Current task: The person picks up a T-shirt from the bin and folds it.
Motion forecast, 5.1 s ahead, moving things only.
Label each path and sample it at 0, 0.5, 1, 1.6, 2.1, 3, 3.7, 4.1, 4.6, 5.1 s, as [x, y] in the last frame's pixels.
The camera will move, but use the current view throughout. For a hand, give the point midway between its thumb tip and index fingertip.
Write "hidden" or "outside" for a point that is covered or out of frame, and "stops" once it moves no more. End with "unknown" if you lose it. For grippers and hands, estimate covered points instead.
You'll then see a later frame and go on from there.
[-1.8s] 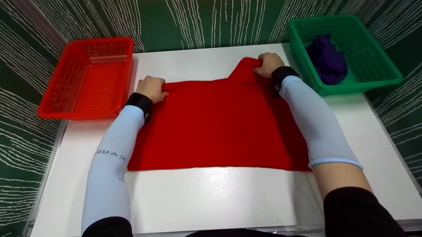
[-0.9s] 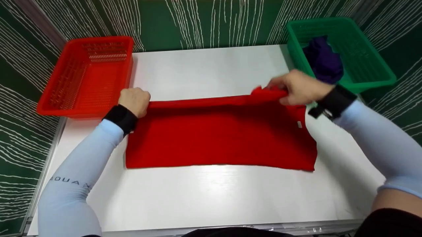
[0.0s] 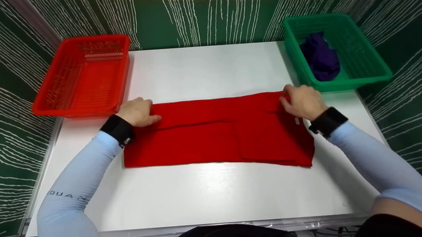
red T-shirt: [219, 130] [219, 129] [218, 129] [218, 129] [218, 129] [217, 126] [210, 116] [220, 115] stops
left hand: [162, 115] [168, 112] [229, 110] [203, 108] [172, 112] [179, 117] [212, 136] [231, 133] [225, 150] [214, 180]
right hand: [288, 100] [300, 88] [231, 112] [250, 106] [283, 102] [250, 132] [230, 92] [223, 82] [230, 104] [253, 170]

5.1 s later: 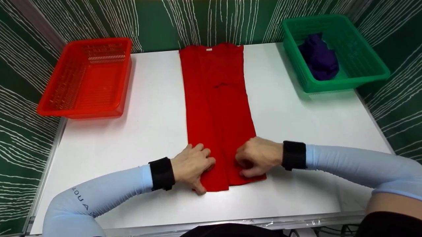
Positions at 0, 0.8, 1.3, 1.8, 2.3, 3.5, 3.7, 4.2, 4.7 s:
red T-shirt: [218, 115] [217, 108] [217, 106] [216, 96] [216, 87] stops
left hand: [215, 179] [214, 163] [216, 162] [210, 109] [203, 79] [219, 105] [213, 108] [200, 116] [201, 119]
right hand: [253, 169] [255, 157] [248, 156] [244, 114] [235, 78] [227, 100] [234, 101] [256, 106] [252, 117]

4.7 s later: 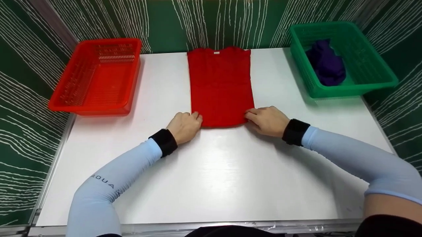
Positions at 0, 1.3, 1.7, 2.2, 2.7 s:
red T-shirt: [221, 88] [217, 104] [215, 95] [215, 98] [214, 98]
left hand: [206, 120] [194, 91] [194, 69] [201, 77] unknown
right hand: [257, 121] [256, 96] [246, 70] [242, 75] unknown

